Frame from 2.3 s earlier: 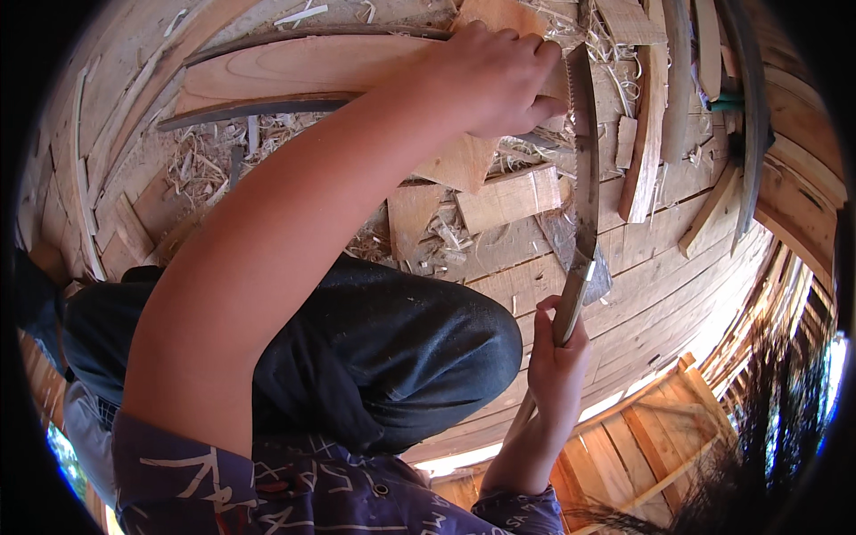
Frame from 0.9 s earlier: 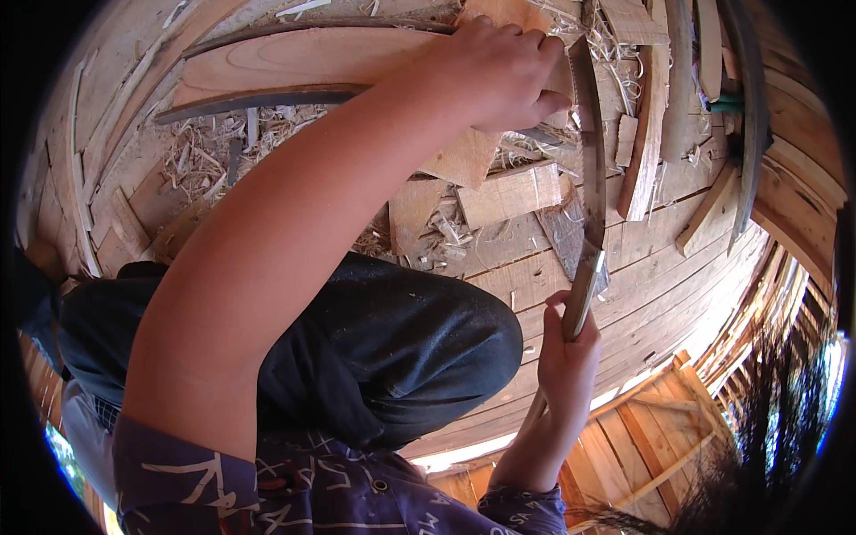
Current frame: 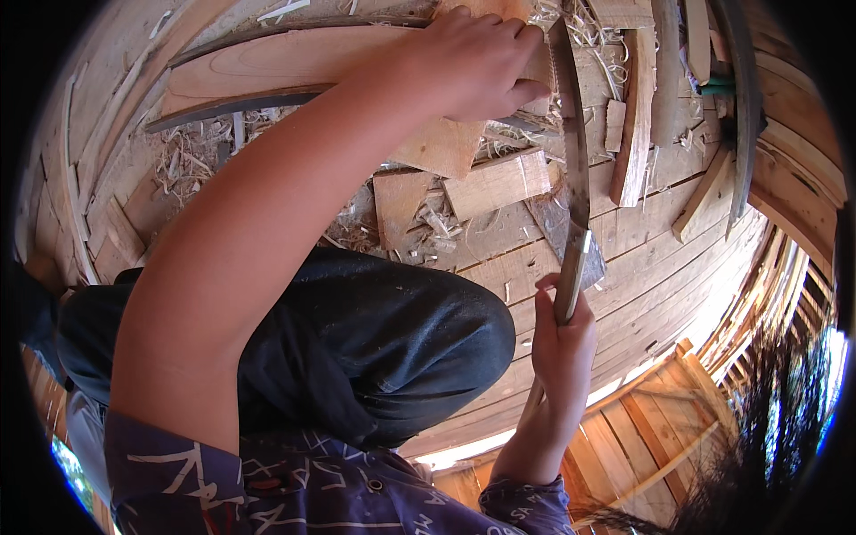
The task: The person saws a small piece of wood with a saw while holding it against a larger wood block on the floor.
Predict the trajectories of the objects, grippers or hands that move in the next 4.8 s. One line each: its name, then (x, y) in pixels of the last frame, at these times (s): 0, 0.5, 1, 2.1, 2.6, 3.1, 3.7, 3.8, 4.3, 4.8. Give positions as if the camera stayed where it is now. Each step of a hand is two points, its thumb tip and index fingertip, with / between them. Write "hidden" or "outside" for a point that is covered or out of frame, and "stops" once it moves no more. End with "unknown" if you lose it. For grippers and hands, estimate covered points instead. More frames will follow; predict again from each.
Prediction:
hand saw with wooden handle: (579, 207) (589, 226) (579, 110) (583, 246) (584, 156) (581, 178) (588, 151) (592, 213) (585, 139) (570, 287)
small thin wood piece: (539, 64) (548, 68) (547, 73) (543, 68) (544, 71) (543, 66) (545, 65) (544, 67) (552, 79) (520, 138)
left hand: (540, 86)/(520, 41) (552, 84)/(523, 35) (551, 87)/(526, 38) (544, 80)/(519, 33) (545, 94)/(523, 45) (549, 85)/(513, 40) (553, 86)/(519, 35) (549, 85)/(518, 33) (551, 99)/(538, 35) (510, 160)/(494, 117)
right hand: (545, 289)/(542, 282) (551, 305)/(548, 297) (554, 211)/(552, 208) (546, 325)/(544, 315) (554, 239)/(553, 232) (543, 271)/(542, 262) (554, 247)/(551, 241) (551, 288)/(547, 282) (549, 231)/(547, 224) (504, 365)/(502, 359)

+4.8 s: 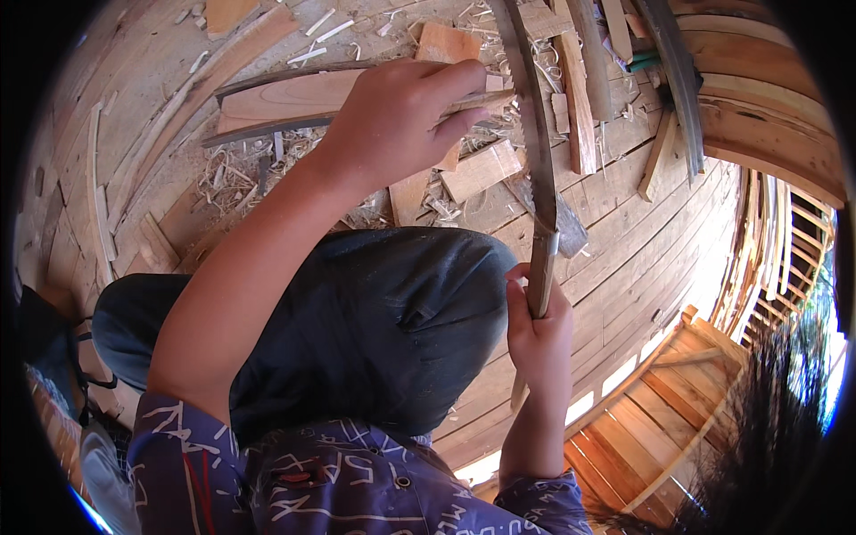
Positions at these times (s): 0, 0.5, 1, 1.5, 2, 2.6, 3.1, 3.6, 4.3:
hand saw with wooden handle: (544, 207) (493, 323) (501, 341) (496, 369) (470, 378) (491, 259) (482, 242) (478, 244) (494, 253)
small thin wood piece: (479, 102) (356, 257) (242, 290) (227, 322) (233, 346) (255, 296) (260, 226) (331, 287) (347, 279)
left hand: (476, 116)/(463, 93) (334, 265)/(311, 269) (251, 292)/(202, 304) (242, 319)/(183, 330) (253, 361)/(205, 329) (237, 273)/(226, 220) (229, 191)/(231, 156) (314, 299)/(299, 277) (337, 285)/(324, 272)
right hand: (514, 283)/(511, 280) (445, 391)/(446, 397) (427, 424)/(436, 439) (411, 439)/(427, 460) (403, 447)/(420, 460) (483, 336)/(462, 354) (470, 301)/(458, 343) (486, 309)/(450, 345) (497, 319)/(467, 339)

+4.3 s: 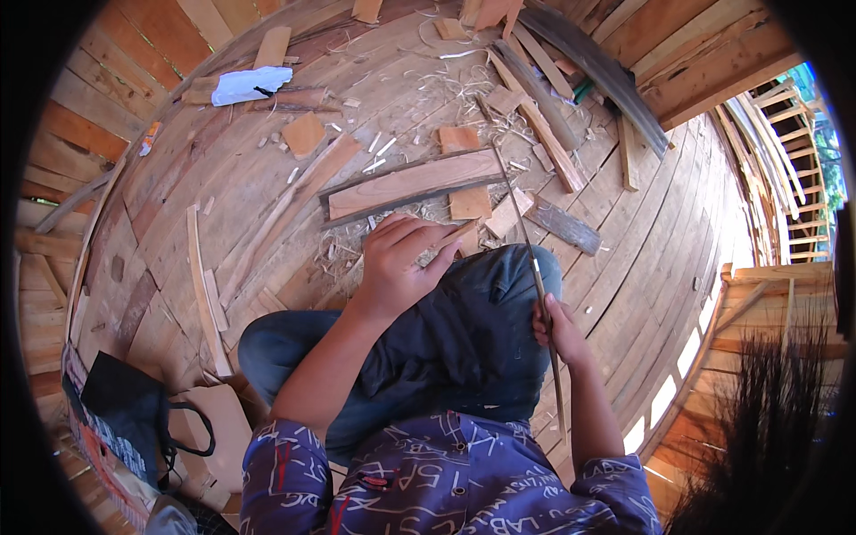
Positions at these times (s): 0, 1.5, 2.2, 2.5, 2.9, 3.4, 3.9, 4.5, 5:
hand saw with wooden handle: (530, 247) (504, 171) (517, 168) (508, 174) (515, 171) (515, 163) (512, 166) stops
small thin wood piece: (460, 231) (479, 162) (490, 159) (484, 167) (488, 160) (488, 156) (485, 161) stops
left hand: (455, 241)/(451, 226) (480, 168)/(477, 159) (488, 164)/(485, 161) (483, 172)/(480, 171) (485, 169)/(482, 166) (487, 163)/(483, 163) (483, 171)/(480, 169) stops
right hand: (548, 289)/(535, 315) (521, 202)/(528, 206) (540, 200)/(548, 203) (532, 205)/(540, 205) (536, 202)/(545, 204) (540, 185)/(550, 197) (534, 188)/(548, 203) (531, 188)/(545, 205) (530, 187)/(541, 197)

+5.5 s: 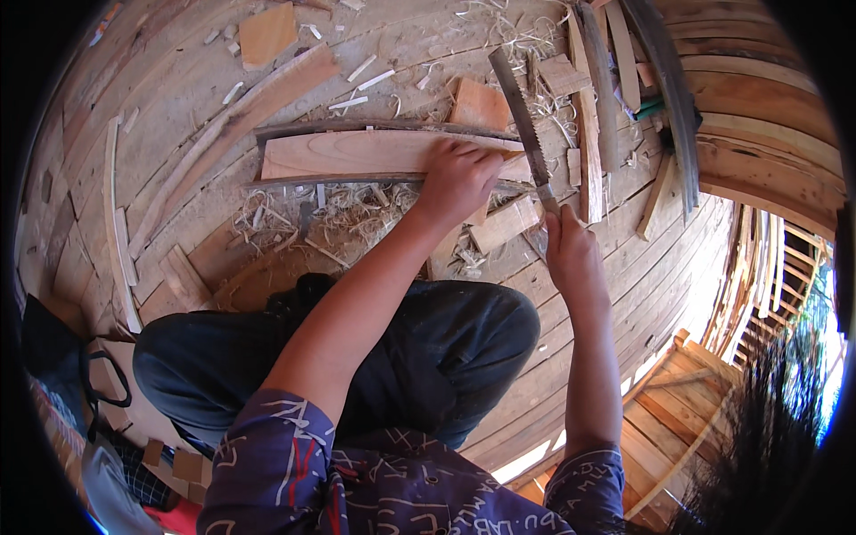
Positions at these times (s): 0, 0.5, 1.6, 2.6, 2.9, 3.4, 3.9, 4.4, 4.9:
hand saw with wooden handle: (539, 174) (508, 156) (425, 153) (433, 159) (435, 150) (439, 156) (445, 145) (430, 160) (396, 183)
small thin wood piece: (507, 155) (469, 142) (396, 150) (403, 151) (401, 144) (409, 147) (402, 146) (400, 165) (364, 171)
left hand: (496, 168)/(493, 167) (457, 153)/(456, 151) (389, 161)/(380, 158) (395, 165)/(390, 165) (393, 159)/(387, 157) (397, 166)/(391, 166) (412, 171)/(381, 128) (216, 257)/(182, 219) (351, 221)/(333, 173)
right hand: (552, 215)/(560, 226) (526, 200)/(538, 218) (449, 197)/(470, 207) (456, 204)/(475, 211) (456, 197)/(477, 207) (456, 201)/(478, 209) (465, 192)/(486, 204) (441, 195)/(461, 205) (421, 242)/(443, 246)

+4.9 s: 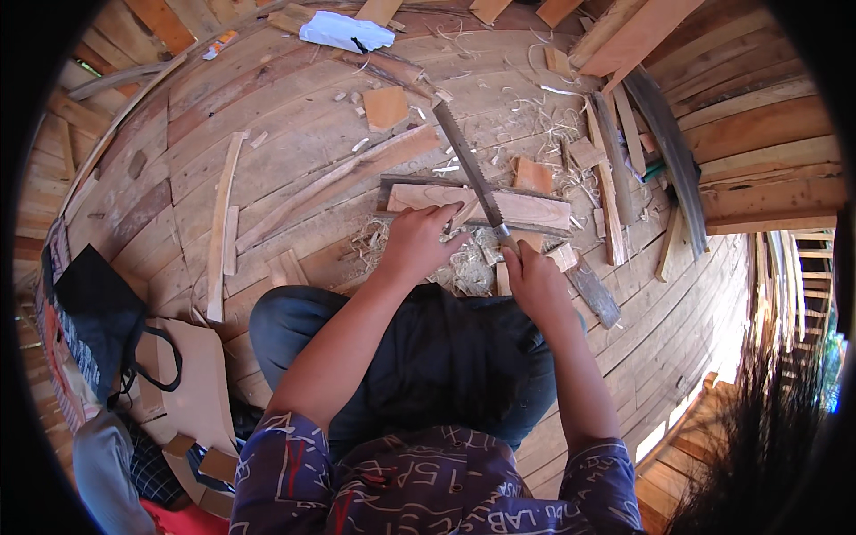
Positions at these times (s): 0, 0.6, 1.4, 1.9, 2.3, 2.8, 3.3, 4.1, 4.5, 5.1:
hand saw with wooden handle: (494, 214) (492, 215) (512, 195) (514, 192) (512, 208) (567, 262) (558, 271) (558, 274) (530, 250) (495, 207)
small thin wood piece: (463, 214) (460, 215) (482, 190) (482, 190) (482, 190) (474, 237) (479, 236) (524, 310) (482, 218) (469, 193)
left hand: (464, 235)/(454, 204) (455, 230)/(453, 202) (415, 259)/(417, 230) (418, 272)/(415, 228) (425, 258)/(417, 219) (462, 263)/(454, 239) (465, 240)/(461, 234) (517, 310)/(511, 299) (477, 222)/(473, 212) (465, 206)/(471, 194)
right hand: (509, 250)/(520, 258) (510, 249)/(523, 260) (520, 229)/(532, 240) (522, 226)/(535, 236) (521, 238)/(532, 247) (554, 300)/(559, 312) (543, 311)/(544, 317) (548, 319)/(538, 310) (540, 282)/(542, 287) (503, 233)/(512, 235)

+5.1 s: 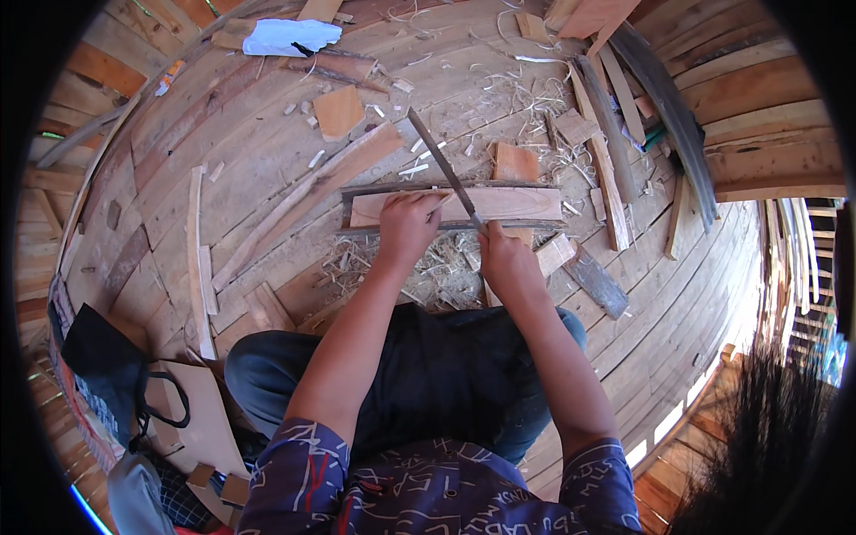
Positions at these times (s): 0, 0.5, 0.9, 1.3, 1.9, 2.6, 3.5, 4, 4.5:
hand saw with wooden handle: (471, 209) (471, 206) (475, 207) (476, 212) (478, 207) (479, 203) (484, 209) (487, 190) (486, 210)
small thin wood piece: (439, 197) (442, 200) (449, 198) (449, 202) (448, 201) (454, 202) (456, 204) (455, 187) (459, 206)
left hand: (438, 210)/(443, 195) (441, 208)/(442, 204) (445, 207)/(446, 204) (448, 211)/(448, 206) (445, 213)/(446, 208) (451, 210)/(451, 210) (454, 213)/(453, 208) (456, 201)/(456, 196) (457, 215)/(454, 214)
right hand: (482, 238)/(494, 238) (481, 237)/(494, 237) (486, 236)/(499, 235) (490, 241)/(500, 240) (488, 233)/(503, 236) (487, 228)/(505, 234) (490, 232)/(506, 234) (491, 226)/(509, 230) (491, 237)/(511, 239)

